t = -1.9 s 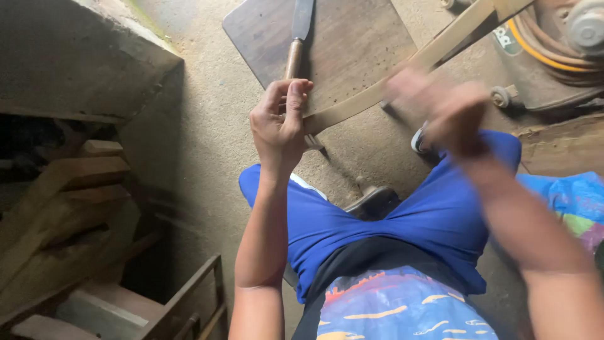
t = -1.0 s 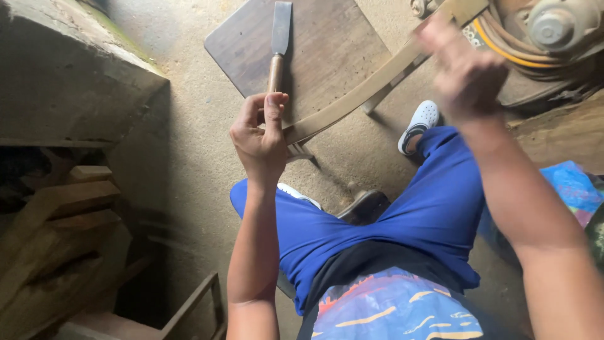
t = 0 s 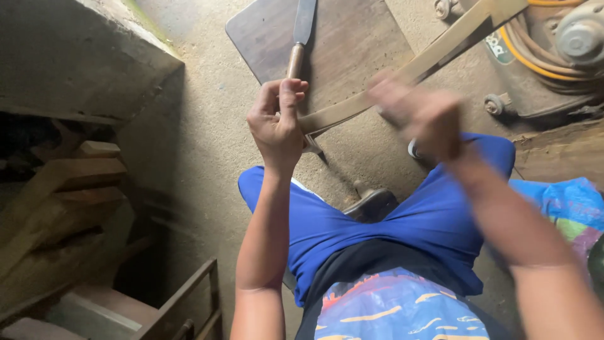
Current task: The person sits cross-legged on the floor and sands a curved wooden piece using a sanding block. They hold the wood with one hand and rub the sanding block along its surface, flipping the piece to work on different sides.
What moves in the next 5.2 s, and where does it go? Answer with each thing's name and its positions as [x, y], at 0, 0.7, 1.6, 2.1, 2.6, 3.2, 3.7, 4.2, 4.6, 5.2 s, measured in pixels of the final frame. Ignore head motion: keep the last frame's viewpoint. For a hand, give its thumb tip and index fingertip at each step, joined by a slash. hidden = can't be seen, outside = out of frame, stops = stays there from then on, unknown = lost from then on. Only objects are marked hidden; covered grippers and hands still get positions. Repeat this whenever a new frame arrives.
small reddish sandpaper piece: [382, 93] [362, 107] [354, 112] [388, 96] [313, 130] [336, 116] [329, 114] [312, 119] [339, 111] [328, 114]
left hand: [289, 81]/[301, 82] [278, 95]/[294, 92] [267, 100]/[278, 88] stops
right hand: [405, 102]/[369, 87] [353, 108]/[350, 109] [352, 121]/[347, 127] [393, 103]/[389, 84] [328, 141]/[302, 131] [348, 127]/[324, 112] [332, 125]/[314, 116] [322, 136]/[294, 121] [347, 121]/[324, 108] [343, 128]/[311, 119]

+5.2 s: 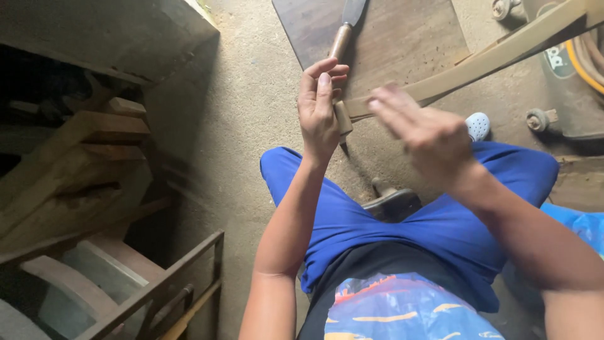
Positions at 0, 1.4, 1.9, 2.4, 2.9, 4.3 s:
small reddish sandpaper piece: [389, 99] [404, 89] [375, 99] [421, 82] [377, 94] [371, 97]
left hand: [325, 77]/[335, 65] [310, 115]/[348, 96] [343, 76]/[355, 89] [332, 100]/[354, 87] [325, 104]/[352, 84] [317, 121]/[349, 100]
right hand: [403, 116]/[370, 102] [411, 122]/[388, 84] [384, 130]/[358, 98] [432, 126]/[410, 76] [389, 114]/[363, 92] [389, 120]/[356, 97]

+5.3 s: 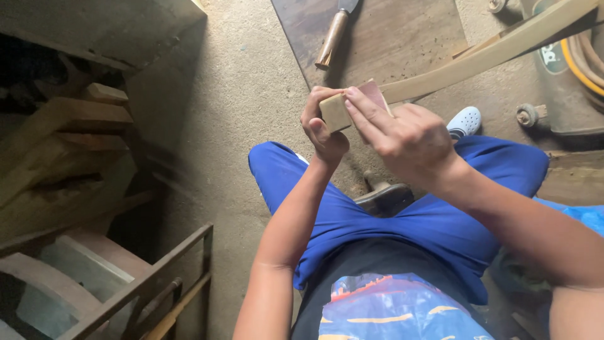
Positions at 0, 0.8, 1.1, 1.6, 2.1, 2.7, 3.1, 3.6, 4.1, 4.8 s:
small reddish sandpaper piece: [370, 99] [381, 86] [417, 85] [436, 80] [467, 71] [424, 79] [513, 66] [497, 64] [443, 87] [368, 92]
right hand: [375, 119]/[346, 101] [387, 106]/[362, 81] [409, 100]/[393, 84] [431, 102]/[419, 70] [471, 96]/[450, 61] [430, 113]/[405, 72] [501, 67]/[501, 54] [512, 80]/[487, 55] [450, 107]/[425, 87] [368, 114]/[347, 103]

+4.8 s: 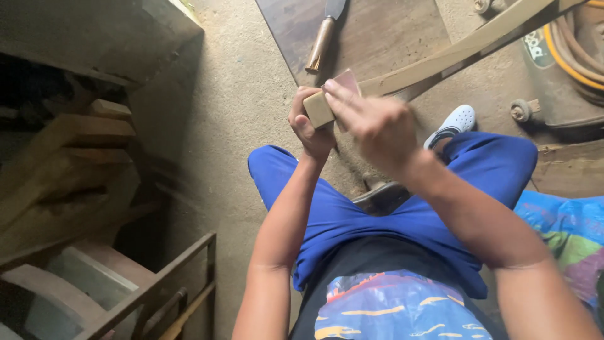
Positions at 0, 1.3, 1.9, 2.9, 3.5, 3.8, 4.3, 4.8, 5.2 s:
small reddish sandpaper piece: [345, 88] [423, 77] [363, 90] [373, 90] [348, 88] [382, 67] [349, 93] [382, 86] [401, 78]
right hand: [347, 108]/[327, 99] [421, 84]/[403, 69] [356, 108]/[349, 88] [374, 102]/[362, 82] [351, 113]/[327, 93] [372, 79]/[359, 61] [351, 111]/[334, 99] [384, 104]/[365, 92] [398, 89]/[381, 77]

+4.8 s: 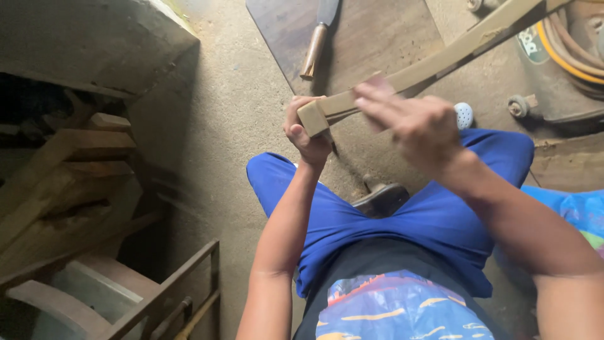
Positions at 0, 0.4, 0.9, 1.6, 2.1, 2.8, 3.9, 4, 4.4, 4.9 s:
small reddish sandpaper piece: [374, 94] [393, 85] [435, 80] [481, 94] [431, 116] [482, 40] [521, 14] [462, 53] outside [507, 87]
left hand: [286, 131]/[320, 101] [293, 130]/[323, 105] [294, 130]/[323, 108] [376, 143]/[368, 124] [423, 123]/[426, 110] [398, 91]/[370, 53] [384, 108]/[364, 81] [385, 109]/[364, 80] [389, 106]/[368, 92] [371, 68]/[357, 79]
right hand: [377, 111]/[358, 101] [390, 96]/[372, 85] [428, 83]/[417, 72] [504, 111]/[468, 96] [429, 123]/[426, 99] [512, 56]/[503, 80] [516, 15]/[497, 13] [485, 70]/[452, 50] [557, 20]/outside [511, 94]/[512, 79]

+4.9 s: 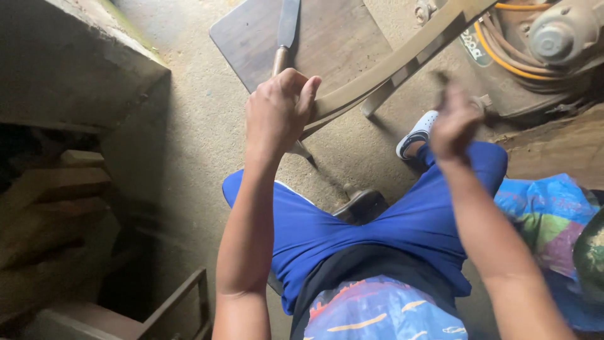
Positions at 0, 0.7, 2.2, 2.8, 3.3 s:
small reddish sandpaper piece: [444, 87] [401, 50] stops
left hand: [316, 81]/[307, 92] [341, 67]/[326, 86] [371, 21]/[351, 27] [366, 13]/[347, 21] [362, 13]/[345, 24]
right hand: [448, 93]/[446, 80] [408, 75]/[400, 54] [410, 64]/[404, 44] [421, 64]/[417, 67] [412, 56]/[404, 40]

